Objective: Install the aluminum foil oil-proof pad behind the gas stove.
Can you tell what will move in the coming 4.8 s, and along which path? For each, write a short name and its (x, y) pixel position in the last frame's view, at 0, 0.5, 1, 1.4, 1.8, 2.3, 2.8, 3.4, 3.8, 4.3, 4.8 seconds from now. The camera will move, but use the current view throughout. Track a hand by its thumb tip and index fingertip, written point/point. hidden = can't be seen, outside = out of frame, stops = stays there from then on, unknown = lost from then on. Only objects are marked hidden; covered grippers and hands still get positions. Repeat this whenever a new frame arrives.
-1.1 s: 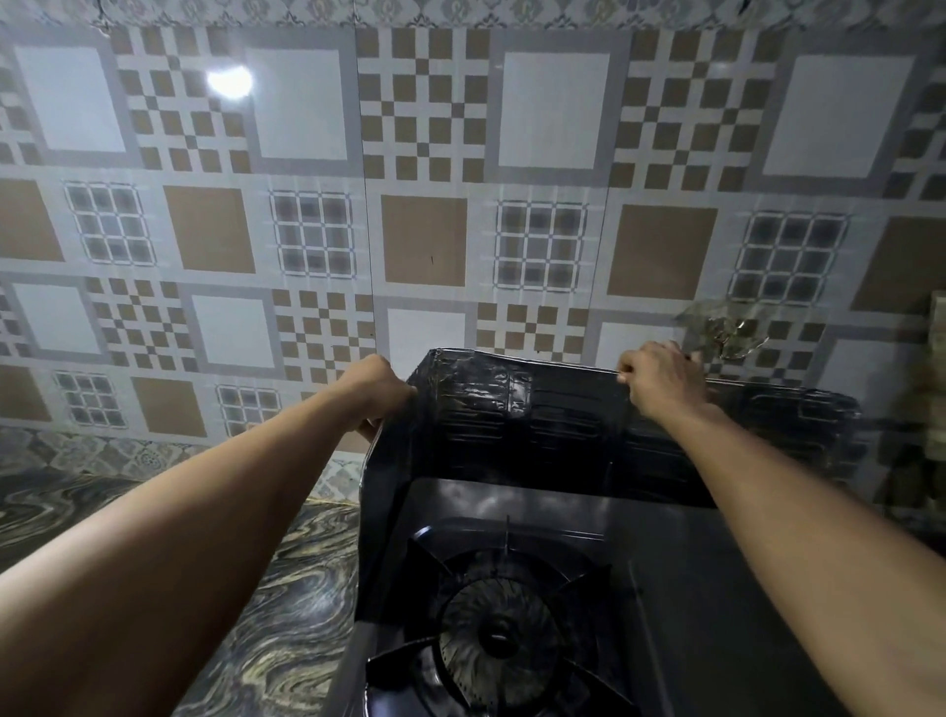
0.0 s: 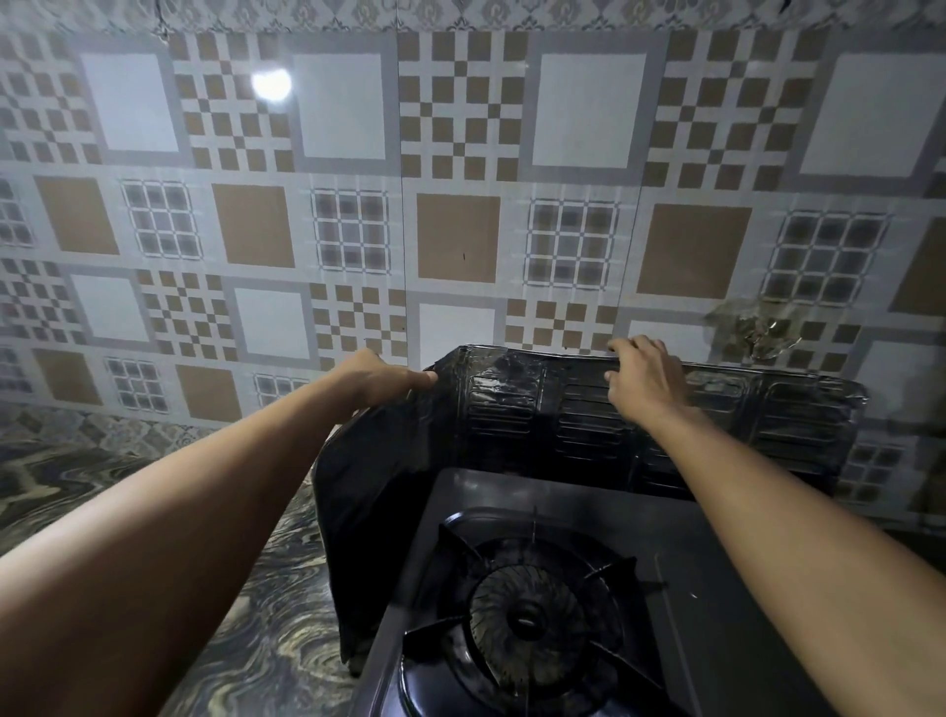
foil splash guard: (576, 421) (549, 451) (565, 428) (559, 425) (560, 418) (566, 415) (571, 424) (554, 454) (513, 488) stops
tan cloth rag: hidden outside outside outside outside outside outside outside outside outside (340, 716)
left hand: (440, 377)/(389, 383) (370, 430)/(360, 435) (373, 456)/(383, 456) (422, 415)/(434, 457) (424, 429)/(426, 440) (431, 404)/(450, 443) (407, 377)/(431, 423) (377, 374)/(370, 385) (289, 508)/(306, 517) outside outside
right hand: (610, 369)/(613, 342) (497, 383)/(493, 351) (458, 380)/(438, 373) (439, 417)/(456, 408) (437, 430)/(419, 422) (474, 371)/(477, 339) (495, 379)/(491, 333) (502, 399)/(506, 359) (498, 513)/(516, 466) (392, 716)/(412, 638) outside/(373, 672)

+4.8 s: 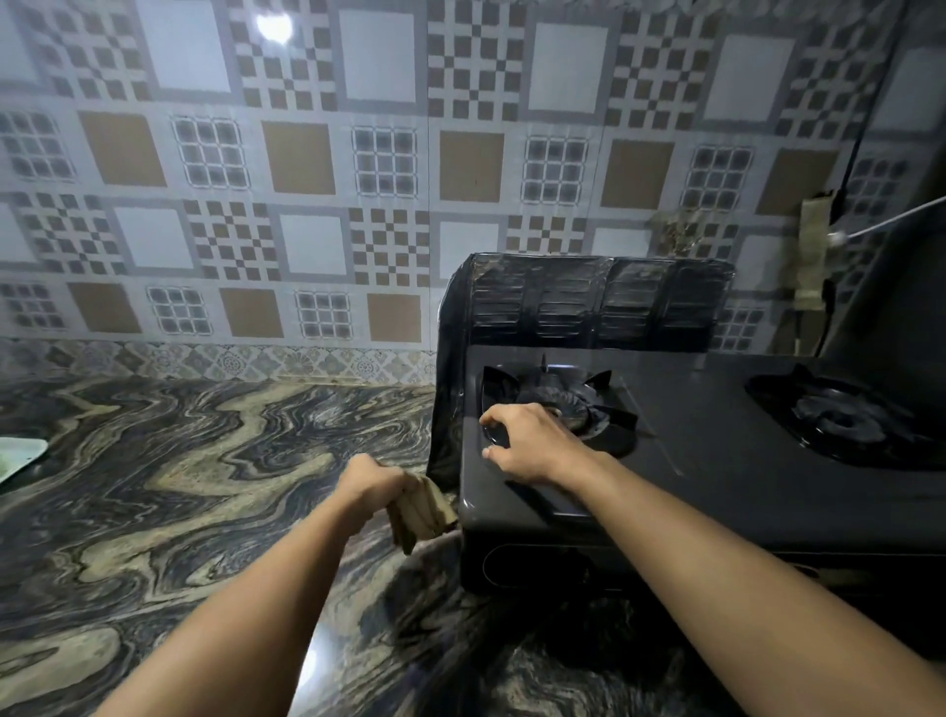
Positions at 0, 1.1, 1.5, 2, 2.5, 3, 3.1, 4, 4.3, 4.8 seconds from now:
tan cloth rag: (420, 510) (455, 384) (462, 393) (433, 392) (520, 411) (641, 345) (649, 342) (655, 311) (646, 306) (641, 306)
left hand: (416, 484)/(402, 492) (433, 374)/(430, 384) (415, 400)/(422, 396) (465, 325)/(477, 323) (556, 305)/(546, 304) (616, 290)/(630, 280) (630, 282)/(644, 268) (667, 247)/(676, 249) (656, 246)/(660, 245) (649, 266)/(648, 266)
right hand: (483, 451)/(481, 418) (467, 323)/(470, 355) (489, 344)/(491, 370) (467, 371)/(498, 386) (594, 329)/(590, 343) (763, 271)/(713, 257) (780, 270)/(730, 262) (729, 256)/(723, 253) (716, 244)/(698, 244) (696, 254)/(690, 263)

